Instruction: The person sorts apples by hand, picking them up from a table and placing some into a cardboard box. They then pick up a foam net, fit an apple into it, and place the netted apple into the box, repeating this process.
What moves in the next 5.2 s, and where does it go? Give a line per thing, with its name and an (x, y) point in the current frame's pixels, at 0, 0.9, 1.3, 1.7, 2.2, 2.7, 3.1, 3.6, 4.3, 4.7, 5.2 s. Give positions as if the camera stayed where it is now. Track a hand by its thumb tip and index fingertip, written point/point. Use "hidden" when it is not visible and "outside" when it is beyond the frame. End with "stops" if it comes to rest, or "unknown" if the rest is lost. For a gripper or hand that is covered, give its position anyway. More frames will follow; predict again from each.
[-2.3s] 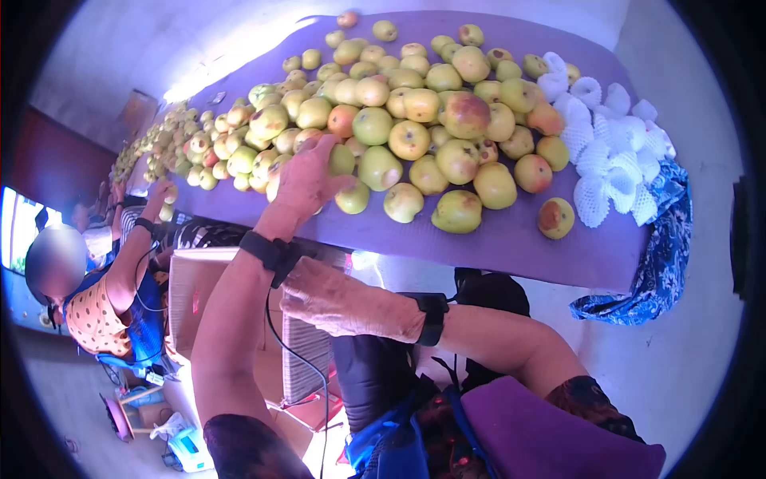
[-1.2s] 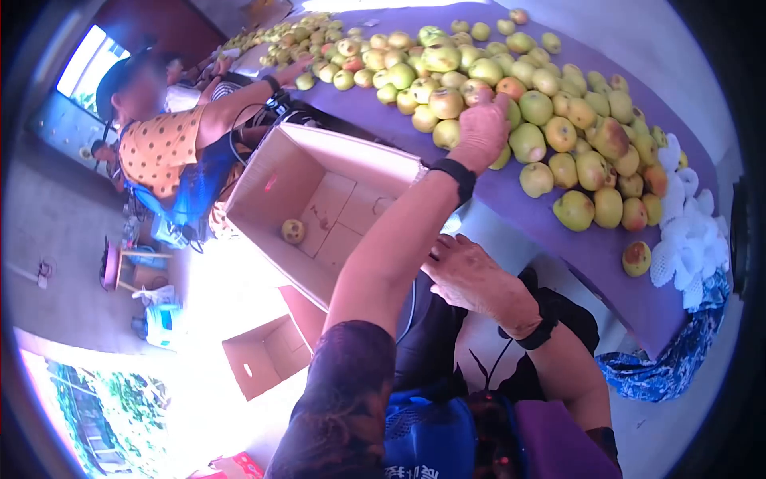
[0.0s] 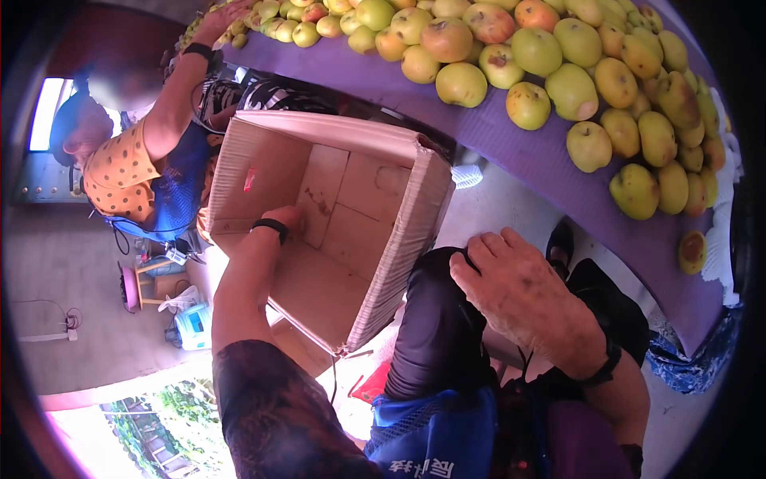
yellow apple with dark brown spots: hidden (314, 221) (278, 239) (202, 374) (175, 422) (220, 383) (203, 420) (213, 411) (198, 446) (192, 450) outside
open brown cardboard box: (329, 228) (329, 228) (329, 228) (329, 228) (329, 228) (251, 244) (281, 221) (328, 220) (425, 135) hidden hidden
left hand: (294, 232)/(298, 217) (311, 232)/(309, 213) (301, 233)/(303, 186) (286, 291)/(186, 286) (227, 350)/(168, 383) (263, 333)/(216, 347) (234, 384)/(199, 402) (235, 387)/(210, 400) (233, 389)/(198, 420) (221, 401)/(192, 368) (194, 433)/(200, 404)
right hand: (481, 285)/(470, 264) (451, 284)/(466, 263) (454, 273)/(464, 220) (403, 302)/(457, 216) (339, 349)/(318, 309) (277, 350)/(266, 297) (333, 307)/(335, 246) (443, 373)/(444, 296) (594, 448)/(625, 397) outside/(660, 457) unknown

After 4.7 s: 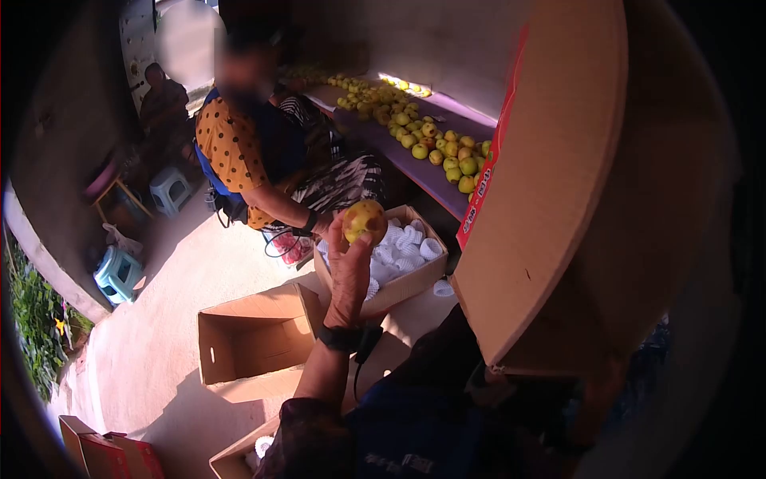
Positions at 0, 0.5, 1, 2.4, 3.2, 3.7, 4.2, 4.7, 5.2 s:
yellow apple with dark brown spots: (364, 223) (386, 224) (413, 231) (263, 239) (303, 239) (397, 244) (505, 289) (543, 316) (599, 372)
open brown cardboard box: (580, 198) (687, 222) (676, 248) (451, 213) (471, 305) (483, 343) (488, 345) (507, 338) (507, 338)
left hand: (366, 236)/(348, 211) (358, 223)/(388, 213) (387, 226)/(417, 221) (258, 245)/(264, 232) (297, 246)/(305, 236) (385, 248)/(395, 233) (500, 285)/(501, 270) (544, 331)/(546, 291) (581, 394)/(608, 340)
right hand: (609, 363)/(615, 339) (655, 395)/(657, 380) (647, 399)/(653, 375) (555, 301)/(560, 266) (565, 329)/(558, 299) (555, 343)/(549, 324) (548, 363)/(554, 351) (542, 338)/(542, 315) (583, 391)/(609, 361)

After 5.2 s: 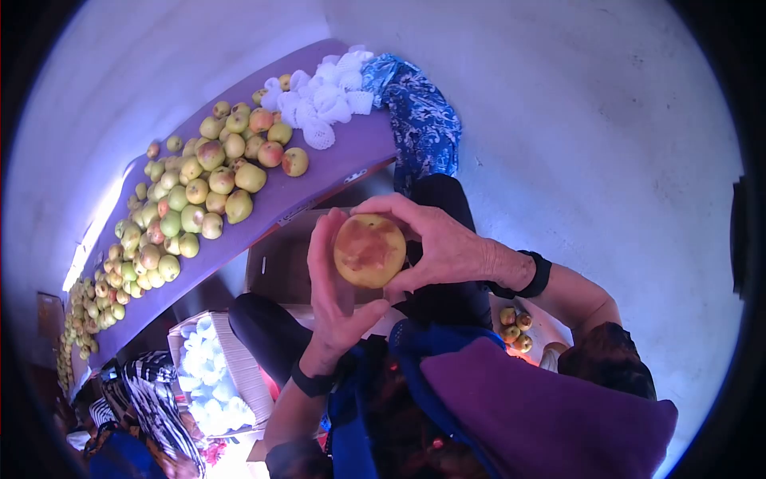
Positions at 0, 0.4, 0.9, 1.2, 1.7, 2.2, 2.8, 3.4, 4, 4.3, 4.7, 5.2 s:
yellow apple with dark brown spots: (370, 250) (398, 263) (412, 266) (494, 228) (534, 212) (511, 233) (516, 295) (529, 322) (525, 318) (523, 320) (522, 319) hidden
left hand: (393, 296)/(321, 219) (397, 291)/(371, 233) (408, 294)/(384, 240) (385, 276)/(379, 242) (373, 277)/(381, 261) (354, 284)/(361, 266) (342, 279)/(351, 264) unknown
right hand: (388, 292)/(362, 215) (414, 299)/(392, 228) (424, 301)/(409, 232) (518, 224)/(478, 209) (563, 193)/(518, 205) (532, 216)/(499, 233) (520, 289)/(511, 290) (526, 327)/(532, 325) (520, 335)/(524, 322) (521, 346)/(524, 321) (519, 344)/(523, 318) (499, 316)/(501, 303)

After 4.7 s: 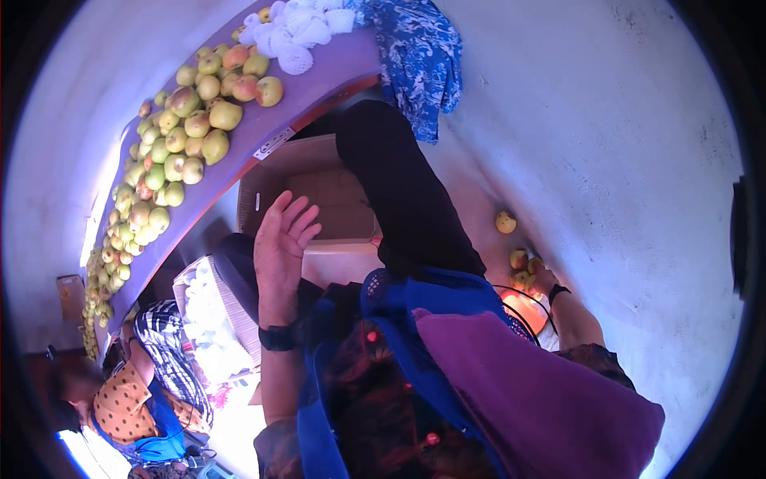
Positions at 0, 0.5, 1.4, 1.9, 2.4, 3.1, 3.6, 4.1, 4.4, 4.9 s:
white foam net sleeve: (296, 60) (296, 60) (296, 60) (296, 60) (296, 60) (293, 57) (232, 76) (220, 162) (221, 175) (228, 172)
left hand: (272, 208)/(290, 194) (299, 212)/(317, 200) (244, 244)/(254, 227) (229, 199)/(243, 190) (232, 173)/(231, 161) (238, 169)/(236, 159) (218, 167)/(206, 156) (216, 170)/(191, 159) (207, 187)/(200, 175) (216, 195)/(202, 181)
right hand: (529, 293)/(536, 265) (507, 261)/(511, 245) (376, 218)/(360, 181) (255, 186)/(246, 163) (289, 84)/(284, 79) (306, 76)/(306, 71) (245, 87)/(240, 63) (222, 151)/(216, 138) (227, 159)/(216, 147) (238, 171)/(220, 159)

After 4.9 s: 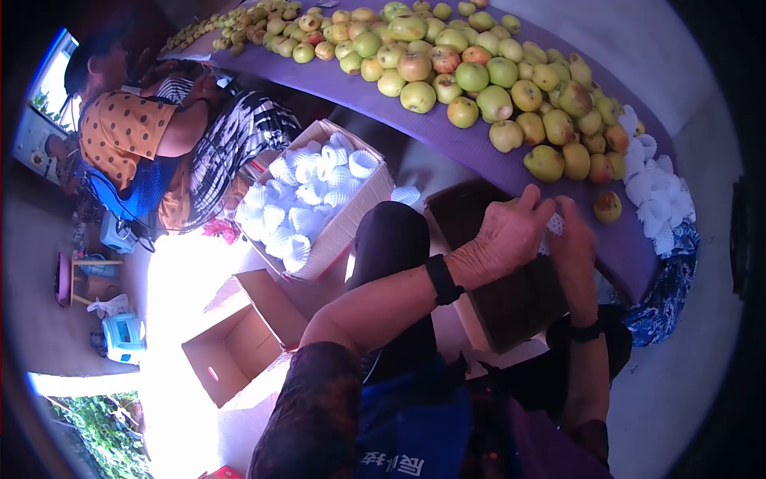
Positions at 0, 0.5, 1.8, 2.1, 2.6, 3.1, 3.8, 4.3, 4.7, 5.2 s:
white foam net sleeve: (553, 224) (531, 238) (537, 265) (537, 264) (538, 262) (540, 267) (530, 266) (504, 252) (512, 258) (510, 257)
yellow apple with red-brown patch: (607, 207) (607, 207) (607, 207) (607, 204) (619, 214) (644, 247) (614, 253) (528, 300) (516, 319) (521, 318)
left hand: (533, 226)/(547, 205) (517, 222)/(518, 215) (536, 249)/(537, 240) (536, 248)/(536, 238) (538, 247)/(539, 237) (543, 253)/(545, 241) (533, 249)/(535, 240) (506, 235)/(504, 225) (516, 242)/(515, 231) (513, 241)/(512, 228)
right hand: (549, 226)/(558, 200) (545, 235)/(551, 223) (613, 226)/(633, 201) (598, 218)/(620, 193) (625, 231)/(627, 194) (673, 255)/(647, 225) (642, 257)/(605, 238) (524, 318)/(547, 283) (519, 330)/(531, 300) (519, 337)/(527, 301)

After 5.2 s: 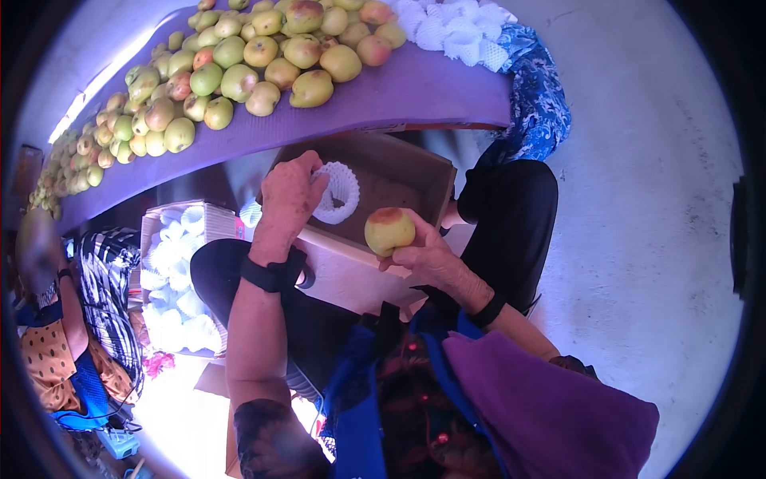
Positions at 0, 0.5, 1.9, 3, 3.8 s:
white foam net sleeve: (334, 193) (341, 191) (353, 198) stops
yellow apple with red-brown patch: (389, 232) (402, 218) (408, 235) (515, 220) (518, 217)
left hand: (325, 178)/(316, 168) (329, 173)/(322, 166) (331, 188)/(335, 175) (348, 187)/(344, 174) (348, 187)/(344, 176)
right hand: (395, 252)/(381, 214) (407, 225)/(402, 204) (420, 245)/(403, 214) (531, 237)/(518, 197) (537, 214)/(500, 203)

